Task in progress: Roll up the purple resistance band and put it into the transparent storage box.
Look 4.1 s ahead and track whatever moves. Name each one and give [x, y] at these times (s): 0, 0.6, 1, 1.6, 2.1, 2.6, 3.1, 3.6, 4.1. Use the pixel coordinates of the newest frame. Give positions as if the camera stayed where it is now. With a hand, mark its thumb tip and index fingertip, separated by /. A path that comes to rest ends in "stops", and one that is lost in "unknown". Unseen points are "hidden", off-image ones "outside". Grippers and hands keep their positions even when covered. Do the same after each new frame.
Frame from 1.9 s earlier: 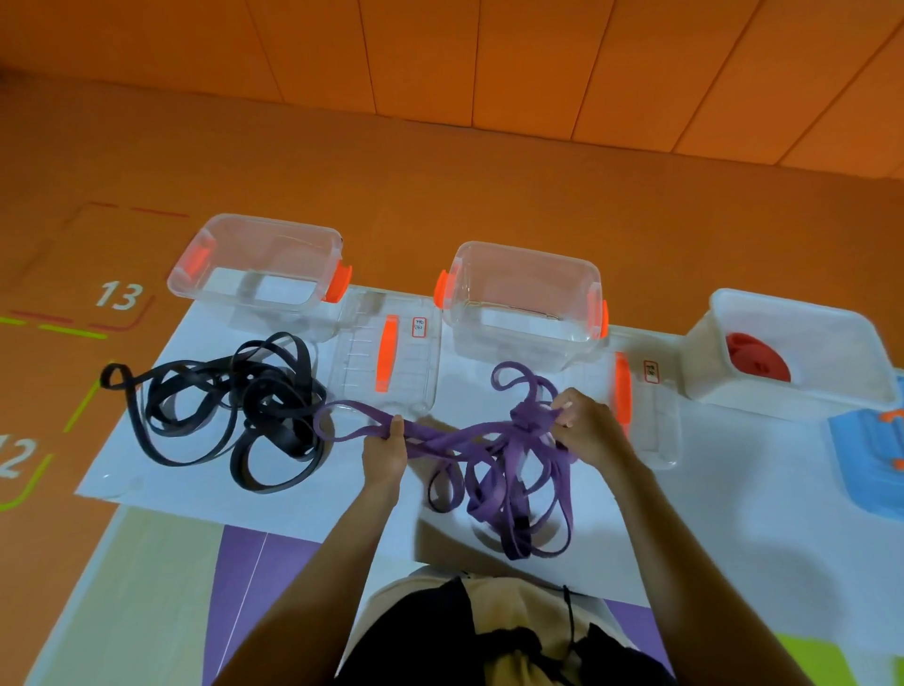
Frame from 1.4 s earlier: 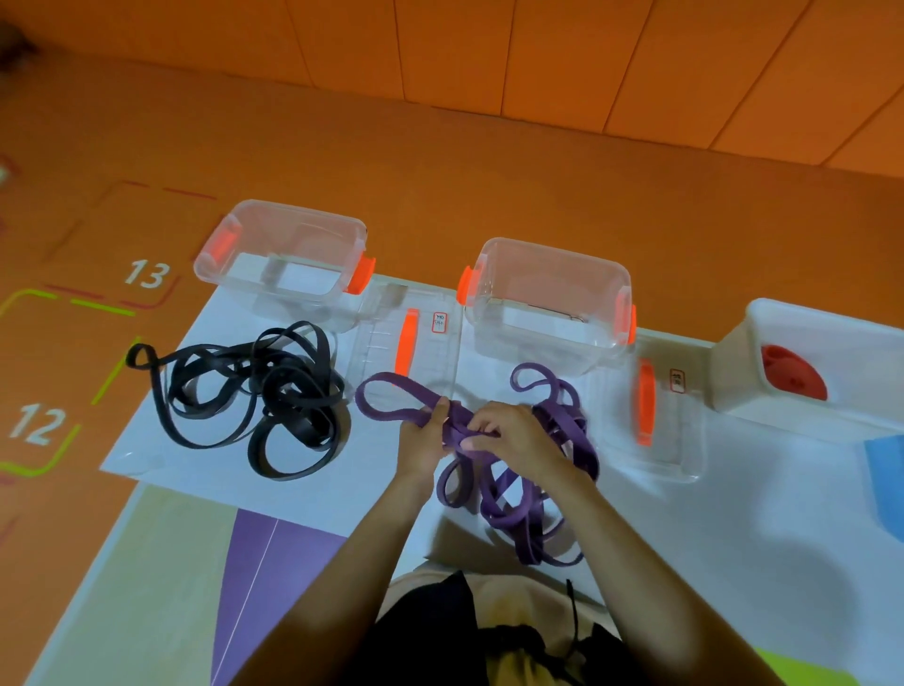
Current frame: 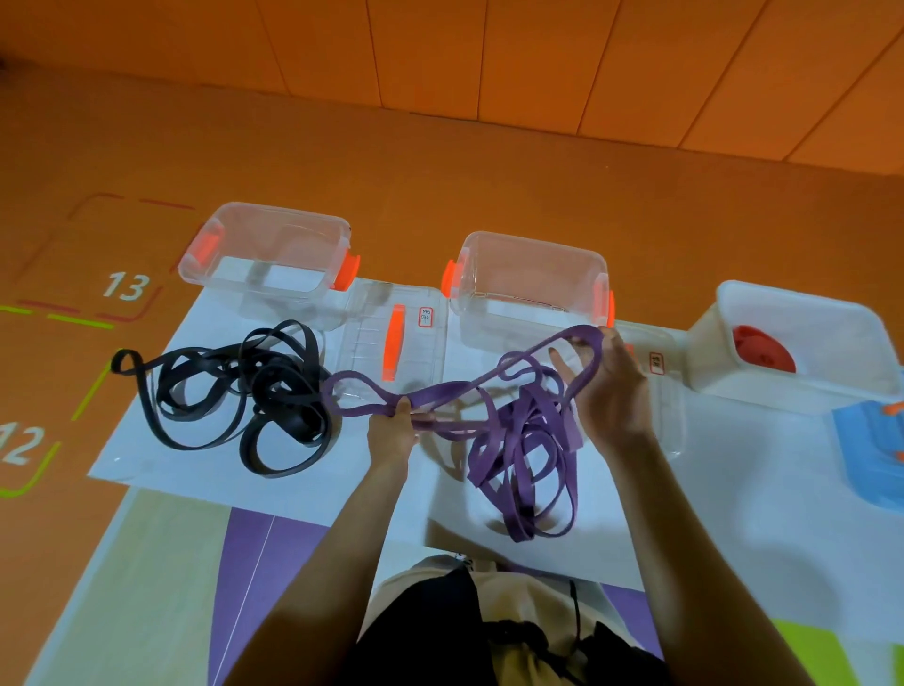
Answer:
purple resistance band: [511, 431] [502, 443] [500, 449] [518, 442] [515, 447] [517, 446] [510, 431] [501, 425] [499, 427]
left hand: [404, 402]/[413, 412] [410, 403]/[421, 406] [419, 399]/[429, 409] [435, 406]/[426, 414] [428, 413]/[421, 391] [419, 387]/[414, 369] [340, 324]/[333, 314] [326, 324]/[315, 317] [394, 321]/[386, 302]
right hand: [579, 343]/[580, 328] [554, 416]/[555, 378] [485, 438]/[500, 436] [543, 364]/[549, 374] [519, 433]/[507, 422] [550, 426]/[539, 422] [581, 379]/[584, 371] [621, 374]/[609, 363] [552, 398]/[542, 388]

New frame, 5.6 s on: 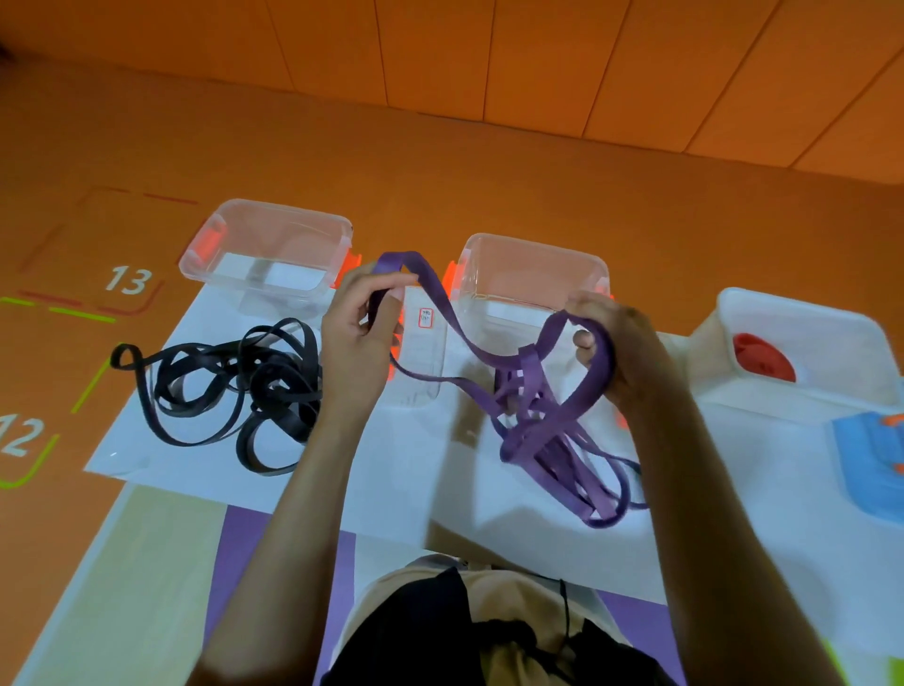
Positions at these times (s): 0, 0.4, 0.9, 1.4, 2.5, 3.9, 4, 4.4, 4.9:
purple resistance band: [530, 403] [535, 413] [513, 421] [479, 426] [513, 409] [518, 404] [520, 403] [527, 400] [539, 412]
left hand: [395, 291]/[413, 280] [375, 264]/[392, 243] [256, 249]/[255, 234] [420, 304]/[450, 298] [482, 376]/[485, 363] [522, 319]/[511, 275] [519, 366]/[513, 313] [485, 341]/[482, 348] [480, 410]/[490, 394]
right hand: [567, 304]/[568, 310] [579, 293]/[570, 294] [570, 360]/[574, 369] [439, 371]/[442, 313] [553, 260]/[543, 256] [506, 325]/[497, 333] [523, 316]/[512, 327] [600, 276]/[579, 303] [617, 272]/[581, 278]

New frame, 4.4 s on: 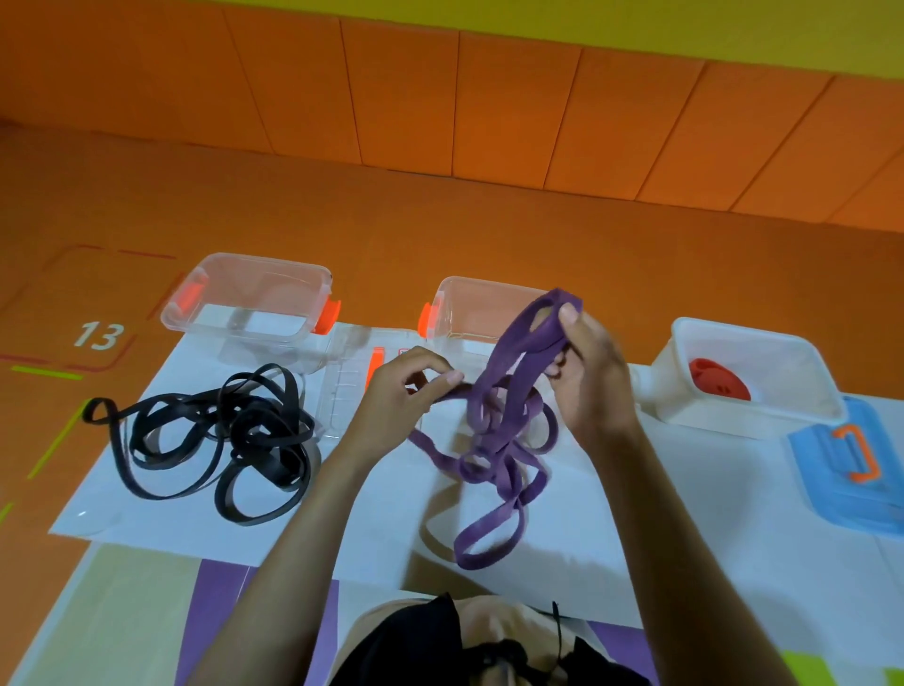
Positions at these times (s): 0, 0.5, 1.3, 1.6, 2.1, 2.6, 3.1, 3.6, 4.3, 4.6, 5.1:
purple resistance band: [501, 424] [514, 436] [494, 430] [484, 403] [493, 393] [493, 422] [499, 423] [513, 443] [504, 455] stops
left hand: [460, 372]/[457, 379] [460, 440]/[469, 424] [502, 405]/[484, 392] [496, 343]/[473, 345] [538, 320]/[497, 313] [478, 393]/[474, 360] [463, 461]/[460, 423] [449, 462]/[452, 444] [440, 417]/[445, 446] [452, 432]/[446, 453] [402, 439]/[395, 444]
right hand: [556, 308]/[540, 332] [571, 305]/[540, 311] [574, 316]/[543, 320] [595, 307]/[567, 309] [550, 289]/[505, 300] [567, 316]/[527, 321] [577, 324]/[550, 307] [639, 368]/[622, 355] [608, 395]/[592, 383] [612, 393]/[601, 378] [609, 388]/[599, 378]

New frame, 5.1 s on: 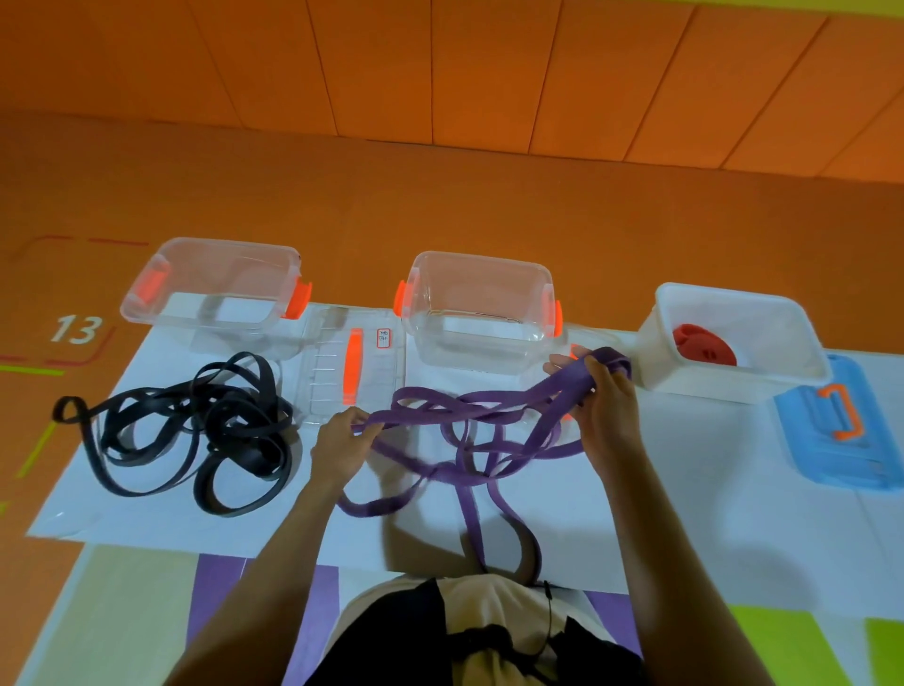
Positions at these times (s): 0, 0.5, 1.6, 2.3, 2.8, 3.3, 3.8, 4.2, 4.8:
purple resistance band: [477, 431] [472, 437] [475, 439] [468, 442] [480, 441] [481, 438] [452, 426] [462, 420] [472, 387]
left hand: [380, 423]/[373, 429] [374, 445]/[365, 467] [400, 420]/[400, 428] [346, 447]/[339, 430] [418, 478]/[450, 464] [432, 409]/[425, 402] [363, 388]/[373, 370] [378, 427]/[401, 409] [442, 439]/[432, 410]
right hand: [587, 361]/[577, 352] [551, 364]/[533, 357] [546, 385]/[533, 381] [555, 391]/[538, 384] [547, 395]/[535, 394] [549, 395]/[539, 394] [564, 373]/[552, 366] [561, 309]/[555, 305] [575, 259]/[554, 254]

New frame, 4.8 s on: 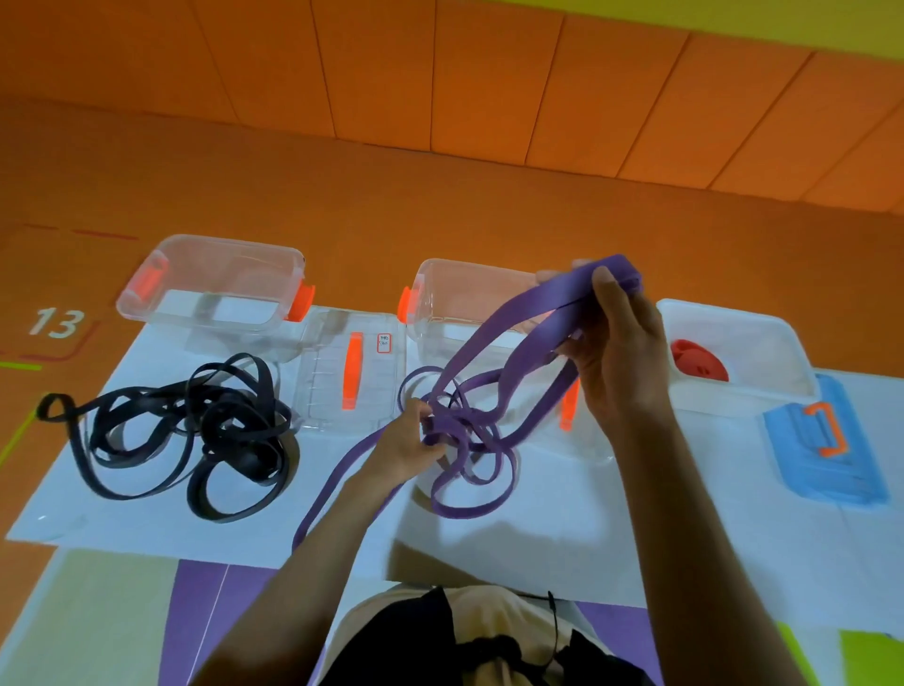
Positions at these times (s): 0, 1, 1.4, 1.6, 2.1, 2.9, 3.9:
purple resistance band: [483, 396] [521, 400] [487, 423] [480, 434] [486, 449] [447, 418] [491, 431]
left hand: [446, 447]/[436, 418] [476, 360]/[482, 351] [390, 344]/[411, 313] [386, 351]/[394, 314] [456, 388]/[430, 360] [456, 355]/[454, 335] [500, 380]/[489, 385]
right hand: [596, 275]/[576, 270] [644, 339]/[621, 332] [574, 397]/[563, 396] [537, 418]/[522, 422] [515, 428]/[503, 431] [463, 368]/[467, 351] [508, 362]/[511, 356]

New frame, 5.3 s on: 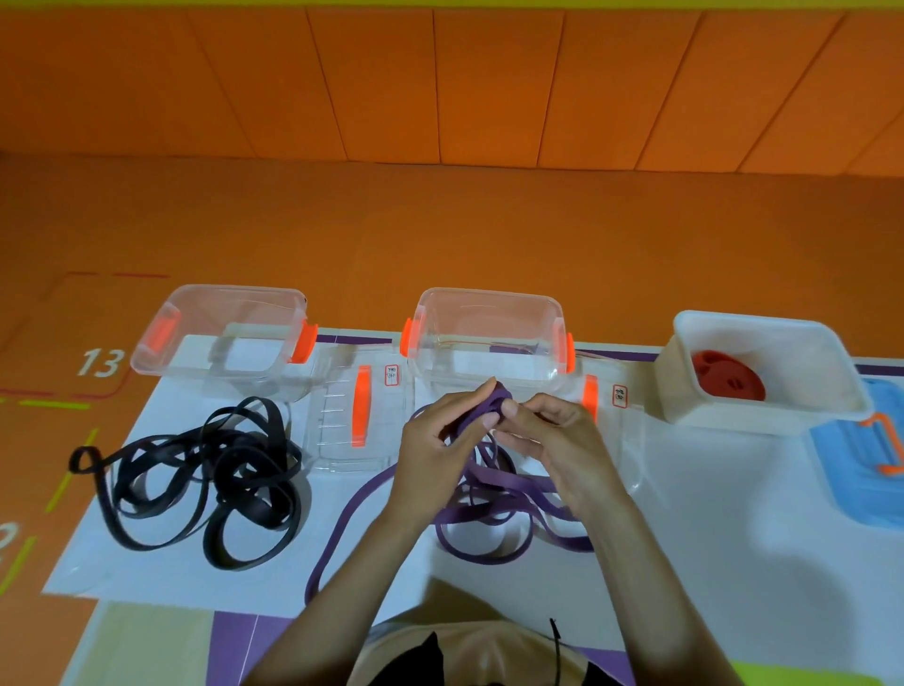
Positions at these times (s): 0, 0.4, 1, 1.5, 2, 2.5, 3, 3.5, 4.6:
left hand: [491, 409]/[491, 373] [494, 395]/[479, 365] [503, 397]/[491, 379] [499, 402]/[504, 383] [518, 408]/[516, 383] [504, 406]/[503, 386] [488, 403]/[487, 385] [480, 414]/[481, 394] [493, 406]/[481, 387]
right hand: [502, 406]/[502, 414] [517, 390]/[520, 390] [519, 397]/[528, 402] [511, 418]/[527, 421] [527, 406]/[530, 391] [516, 416]/[527, 387] [502, 414]/[504, 404] [532, 402]/[533, 404] [522, 394]/[529, 368]

